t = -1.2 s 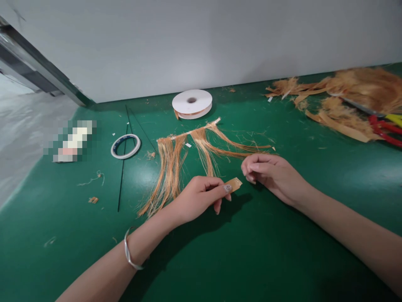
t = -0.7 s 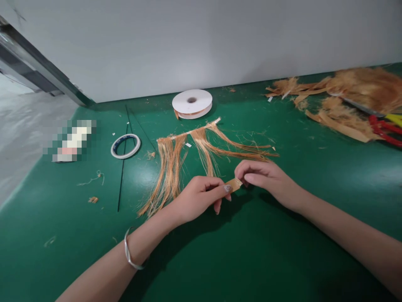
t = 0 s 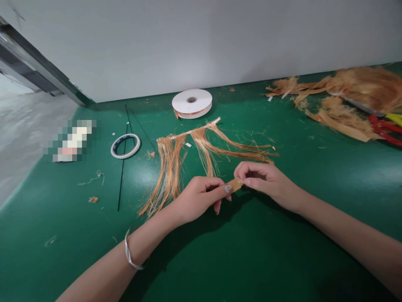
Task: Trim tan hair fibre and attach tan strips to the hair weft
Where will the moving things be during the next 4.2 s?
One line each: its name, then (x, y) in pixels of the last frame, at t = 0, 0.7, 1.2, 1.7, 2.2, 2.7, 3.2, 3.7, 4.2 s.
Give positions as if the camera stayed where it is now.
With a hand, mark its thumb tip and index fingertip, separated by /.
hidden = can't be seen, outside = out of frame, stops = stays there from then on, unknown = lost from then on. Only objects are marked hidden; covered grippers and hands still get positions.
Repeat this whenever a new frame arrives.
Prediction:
right hand: (243, 181)/(246, 184) (242, 182)/(246, 185) (240, 177)/(238, 174) (239, 173)/(243, 179) (247, 164)/(254, 170) (233, 184)/(230, 178) (239, 187)/(241, 186) (247, 161)/(240, 172) (233, 180)/(237, 192)

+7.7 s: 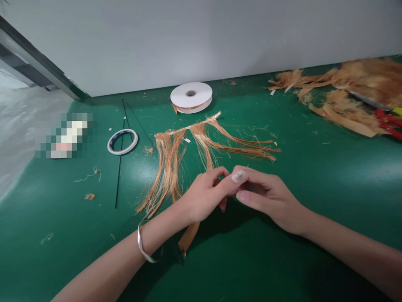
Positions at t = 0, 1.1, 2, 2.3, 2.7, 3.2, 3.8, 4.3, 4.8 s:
tan ribbon strip: (191, 232) (191, 231) (189, 233) (190, 233) (191, 232) (194, 228) (190, 235) (195, 240) (198, 235)
left hand: (240, 171)/(234, 191) (225, 157)/(237, 185) (228, 162)/(231, 186) (232, 194)/(236, 188) (234, 197)/(235, 188) (228, 182)/(233, 189) (231, 179)/(231, 193) (239, 178)/(230, 202) (231, 158)/(237, 188)
right hand: (236, 193)/(236, 201) (231, 178)/(230, 171) (279, 132)/(279, 155) (233, 172)/(233, 172) (231, 170)/(234, 176) (245, 155)/(251, 164) (249, 162)/(254, 170) (238, 187)/(235, 180) (220, 192)/(223, 182)

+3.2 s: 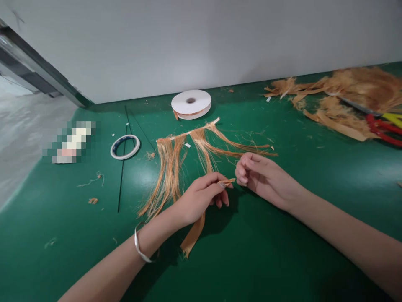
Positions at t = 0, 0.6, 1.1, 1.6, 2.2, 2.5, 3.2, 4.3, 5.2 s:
tan ribbon strip: (196, 230) (191, 236) (196, 241) (199, 236) (198, 229) (212, 222) (223, 202) (203, 214) (201, 215)
left hand: (227, 185)/(232, 192) (230, 183)/(231, 196) (238, 182)/(230, 204) (229, 163)/(236, 191) (202, 151)/(230, 188) (189, 147)/(227, 183) (209, 167)/(201, 163) (231, 200)/(225, 180) (224, 215)/(229, 196)
right hand: (243, 159)/(248, 168) (246, 166)/(251, 174) (236, 190)/(234, 183) (220, 195)/(223, 186) (209, 201)/(212, 201) (226, 195)/(233, 196) (234, 172)/(242, 173) (248, 162)/(250, 149) (232, 192)/(224, 189)

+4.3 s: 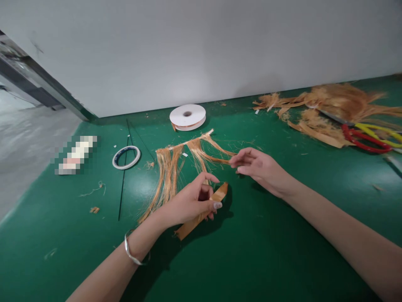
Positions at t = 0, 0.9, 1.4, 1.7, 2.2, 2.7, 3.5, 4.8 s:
tan ribbon strip: (200, 217) (197, 218) (213, 205) (211, 204) (197, 217) (208, 201) (222, 180) (219, 187)
left hand: (224, 204)/(219, 186) (218, 217)/(222, 200) (214, 212)/(235, 199) (212, 213)/(234, 192) (224, 207)/(232, 200) (223, 202)/(222, 207) (213, 185)/(210, 197) (209, 184)/(206, 197)
right hand: (237, 169)/(239, 158) (224, 196)/(218, 194) (234, 188)/(243, 190) (239, 171)/(245, 179) (235, 173)/(245, 183) (225, 186)/(233, 193) (238, 166)/(256, 177) (225, 184)/(232, 193)

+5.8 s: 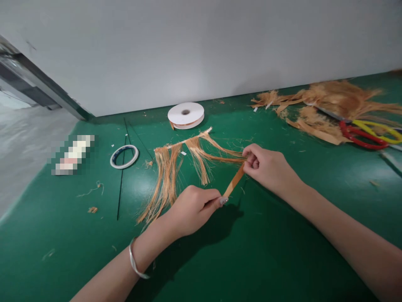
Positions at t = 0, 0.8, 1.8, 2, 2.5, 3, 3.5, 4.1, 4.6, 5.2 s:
tan ribbon strip: (233, 184) (217, 175) (222, 183) (221, 186) (223, 188) (222, 194) (225, 195) (224, 192) (224, 193) (225, 188)
left hand: (224, 199)/(213, 216) (201, 179)/(198, 179) (218, 185)/(215, 200) (223, 189)/(218, 202) (219, 186)/(214, 202) (221, 189)/(216, 204) (222, 191)/(216, 208) (222, 190)/(214, 207) (222, 191)/(215, 208) (223, 193)/(219, 206)
right hand: (248, 164)/(244, 159) (233, 167)/(234, 172) (227, 175)/(226, 180) (221, 188)/(225, 193) (228, 180)/(233, 184) (222, 188)/(229, 192) (223, 187)/(226, 190) (223, 180)/(227, 187) (222, 180)/(226, 189) (229, 168)/(233, 179)

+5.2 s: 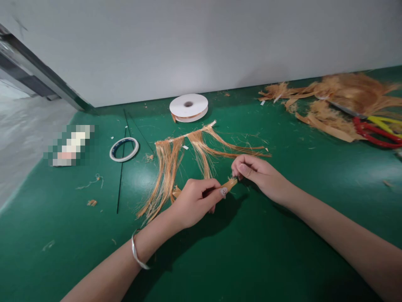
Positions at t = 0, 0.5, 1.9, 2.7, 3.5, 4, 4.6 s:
tan ribbon strip: (229, 185) (227, 184) (231, 180) (225, 184) (219, 177) (230, 186) (211, 168)
left hand: (227, 190)/(223, 203) (226, 189)/(222, 203) (222, 186)/(217, 205) (223, 186)/(217, 201) (213, 184)/(217, 161) (225, 188)/(221, 206) (206, 170)/(198, 190)
right hand: (234, 164)/(238, 175) (242, 156)/(244, 168) (270, 133)/(277, 141) (231, 182)/(234, 185) (235, 181)/(244, 181) (234, 183)/(248, 182) (257, 160)/(262, 156)

